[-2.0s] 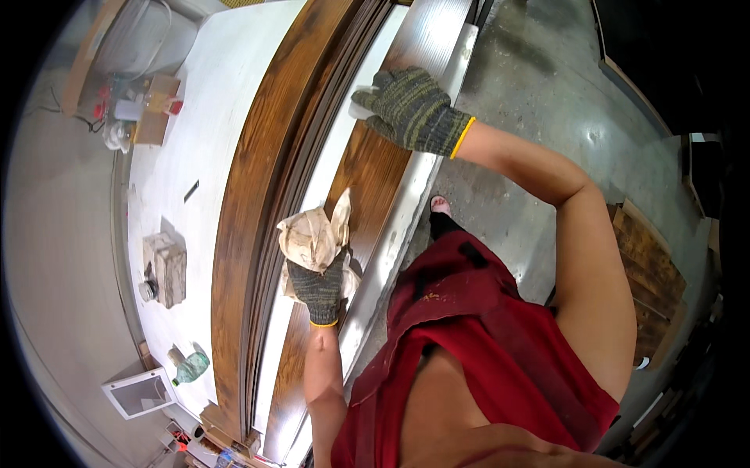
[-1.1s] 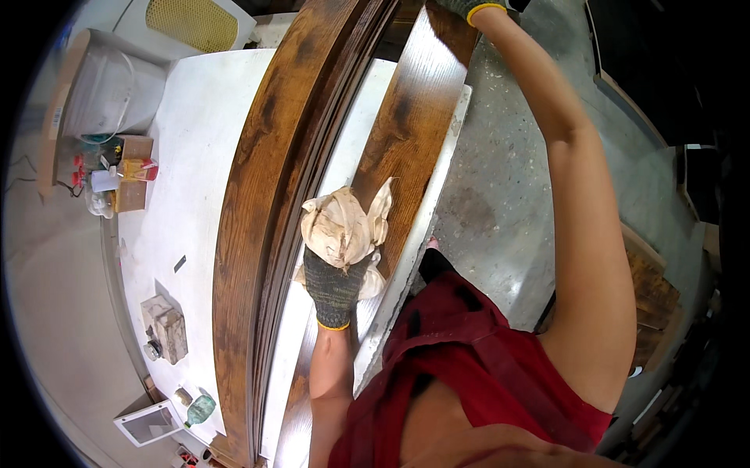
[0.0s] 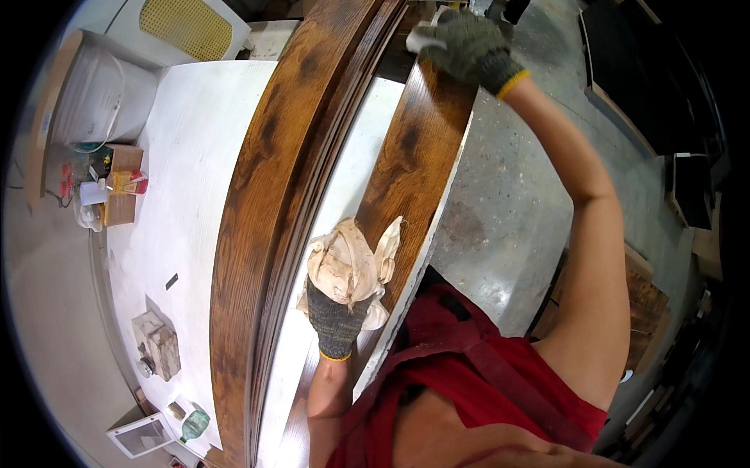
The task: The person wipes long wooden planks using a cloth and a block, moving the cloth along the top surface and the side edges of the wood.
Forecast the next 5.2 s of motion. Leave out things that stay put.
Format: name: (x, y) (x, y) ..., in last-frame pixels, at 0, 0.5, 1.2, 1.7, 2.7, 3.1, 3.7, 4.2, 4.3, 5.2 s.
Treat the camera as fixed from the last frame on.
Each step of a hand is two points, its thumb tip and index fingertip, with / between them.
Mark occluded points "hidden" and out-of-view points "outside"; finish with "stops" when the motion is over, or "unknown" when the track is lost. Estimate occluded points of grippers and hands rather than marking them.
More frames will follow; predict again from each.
stained cream cloth: (349, 264) (346, 264) (342, 262) (338, 258) (326, 256) (331, 248) (305, 299) (296, 339) (296, 340) (280, 393)
white and brown sanding block: (422, 40) (431, 9) (448, 9) (511, 28) hidden hidden (459, 157) (433, 205) (458, 147) (388, 311)
long brown wooden plank: (377, 222) (377, 222) (377, 222) (377, 222) (377, 222) (356, 250) (332, 278) (324, 285) stops
left hand: (378, 286)/(330, 252) (377, 286)/(328, 251) (373, 281)/(327, 249) (370, 281)/(323, 250) (360, 277)/(315, 246) (367, 272)/(317, 244) (341, 318)/(307, 295) (325, 349)/(300, 337) (325, 347)/(299, 333) (303, 402)/(277, 387)
right hand: (422, 49)/(424, 31) outside (456, 9)/(455, 1) (504, 28)/(505, 17) (494, 20)/(500, 14) (487, 50)/(490, 35) (457, 175)/(460, 146) (431, 219)/(427, 198) (450, 157)/(459, 131) (389, 321)/(381, 309)

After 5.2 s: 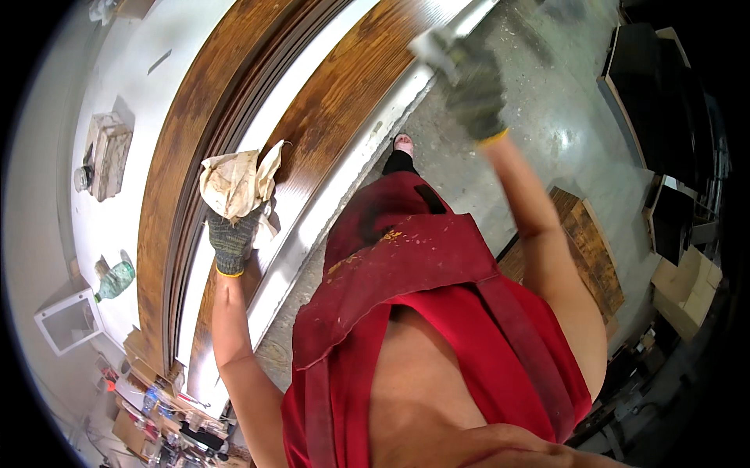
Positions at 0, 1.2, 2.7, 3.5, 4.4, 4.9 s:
stained cream cloth: (238, 185) (177, 303) (261, 375) (266, 373) (273, 367) (271, 363)
white and brown sanding block: (430, 49) (333, 167) (237, 315) (240, 290) (215, 329) (205, 346)
left hand: (264, 203)/(236, 178) (191, 296)/(183, 293) (261, 371)/(257, 369) (264, 369)/(262, 370) (270, 364)/(269, 362) (267, 360)/(266, 357)
right hand: (424, 67)/(425, 41) (353, 181)/(323, 166) (251, 312)/(234, 318) (258, 289)/(237, 294) (202, 371)/(196, 371) (213, 341)/(202, 347)

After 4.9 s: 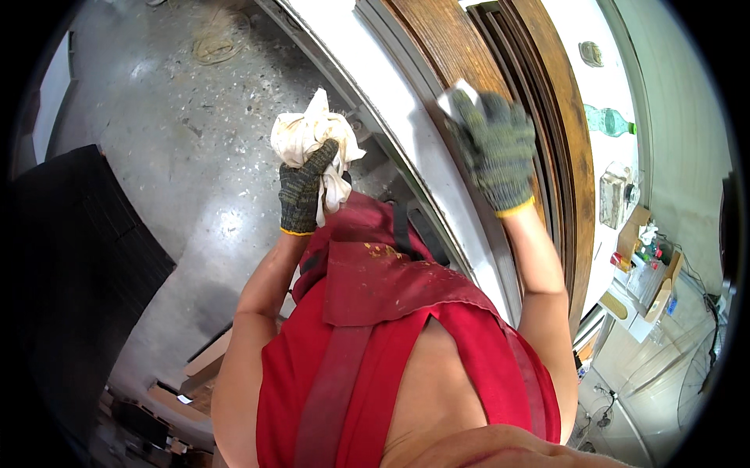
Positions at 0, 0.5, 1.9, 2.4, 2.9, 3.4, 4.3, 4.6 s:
stained cream cloth: (313, 140) (316, 142) (313, 143) (315, 140) (336, 108) (377, 99) (452, 111) (454, 118)
white and brown sanding block: (457, 98) (420, 26) (483, 239) (450, 203) (487, 283) (495, 308) stops
left hand: (332, 148)/(321, 130) (335, 151)/(329, 139) (328, 147)/(317, 129) (322, 134)/(320, 115) (331, 118)/(335, 87) (363, 117)/(382, 90) (427, 136)/(446, 129) (429, 136)/(452, 121)
right hand: (456, 123)/(462, 95) (428, 36)/(423, 21) (476, 259)/(487, 238) (440, 217)/(451, 197) (471, 291)/(490, 284) (482, 311)/(503, 305) (481, 310)/(497, 309) (475, 309)/(495, 307)

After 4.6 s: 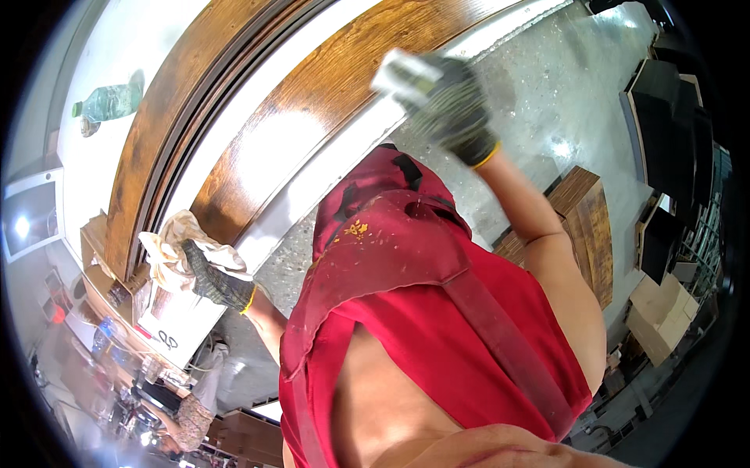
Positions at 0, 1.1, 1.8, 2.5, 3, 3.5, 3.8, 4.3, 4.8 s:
stained cream cloth: (185, 249) (225, 186) (169, 340) (151, 302) (138, 312) (203, 204) (249, 120) (228, 163) (331, 37)
white and brown sanding block: (401, 76) outside outside outside outside (294, 20) (277, 34) outside outside
long brown wooden plank: (387, 41) (387, 41) (387, 41) (387, 41) (387, 41) (387, 41) (361, 68) (349, 64) (410, 5)
left hand: (205, 258)/(188, 247) (267, 188)/(220, 163) (172, 335)/(169, 337) (162, 293)/(154, 286) (147, 307)/(140, 309) (230, 204)/(190, 198) (290, 138)/(229, 112) (264, 195)/(215, 143) (359, 76)/(318, 9)
right hand: (401, 103)/(382, 83) (347, 7)/outside outside outside (358, 11)/outside (303, 30)/(304, 5) (282, 48)/(288, 18) outside outside

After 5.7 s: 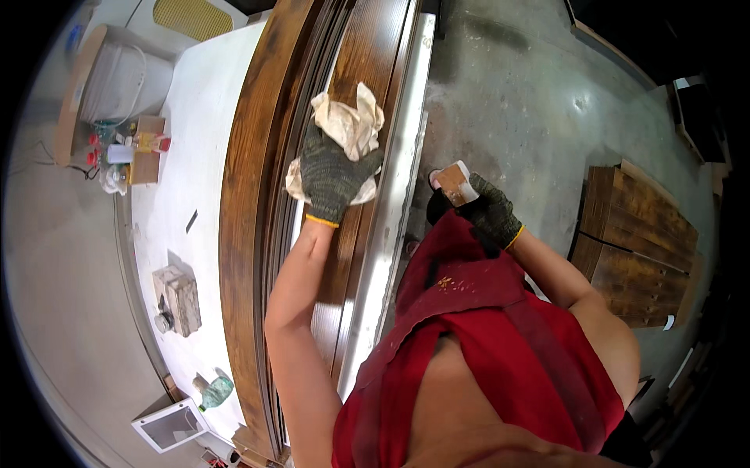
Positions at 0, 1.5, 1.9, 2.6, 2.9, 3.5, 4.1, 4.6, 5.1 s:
stained cream cloth: (343, 131) outside outside outside outside (337, 224) (371, 45) (337, 202) (318, 330)
white and brown sanding block: (455, 184) hidden hidden outside hidden hidden hidden hidden (360, 46)
left hand: (378, 158)/(324, 115) outside outside outside (412, 24)/outside (380, 240)/(333, 207) (406, 62)/(368, 32) (375, 224)/(316, 186) (361, 329)/(313, 317)
right hand: (471, 182)/(455, 175) outside outside outside outside outside outside outside (326, 25)/(320, 11)

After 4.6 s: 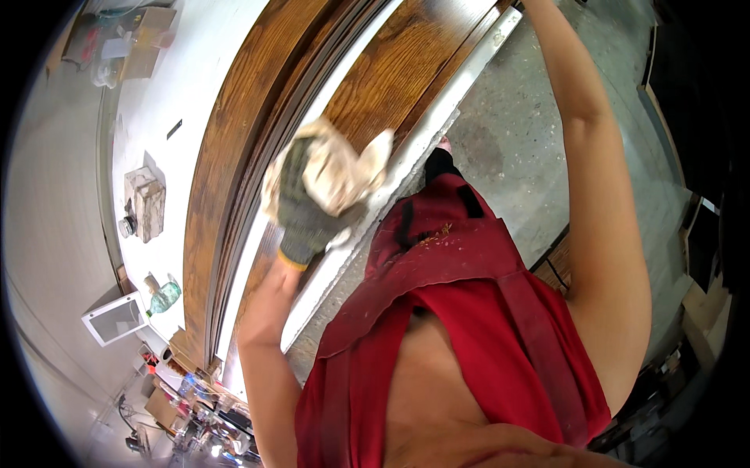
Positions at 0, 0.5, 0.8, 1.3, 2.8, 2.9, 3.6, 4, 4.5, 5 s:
stained cream cloth: (328, 173) (273, 277) (272, 274) (320, 206) (243, 334) (246, 324) (326, 215) (369, 192) (491, 159) (486, 161)
white and brown sanding block: hidden (425, 8) (275, 268) (336, 59) (343, 22) (343, 22) (348, 101) (365, 90) (502, 84) (499, 88)
long brown wooden plank: (357, 117) (357, 117) (357, 117) (357, 117) (357, 117) (357, 117) (357, 117) (357, 117) (329, 192) (339, 186)
left hand: (360, 205)/(311, 153) (313, 285)/(272, 264) (313, 279)/(264, 261) (359, 217)/(329, 192) (248, 307)/(236, 318) (251, 300)/(235, 311) (326, 211)/(325, 184) (341, 269)/(324, 209) (316, 278)/(266, 251) (301, 281)/(274, 259)
right hand: outside outside (284, 271)/(263, 234) (357, 75)/(348, 55) (369, 30)/(353, 17) (368, 29)/(353, 13) (390, 140)/(374, 107) (394, 124)/(370, 99) (477, 101)/(440, 80) (514, 122)/(470, 95)

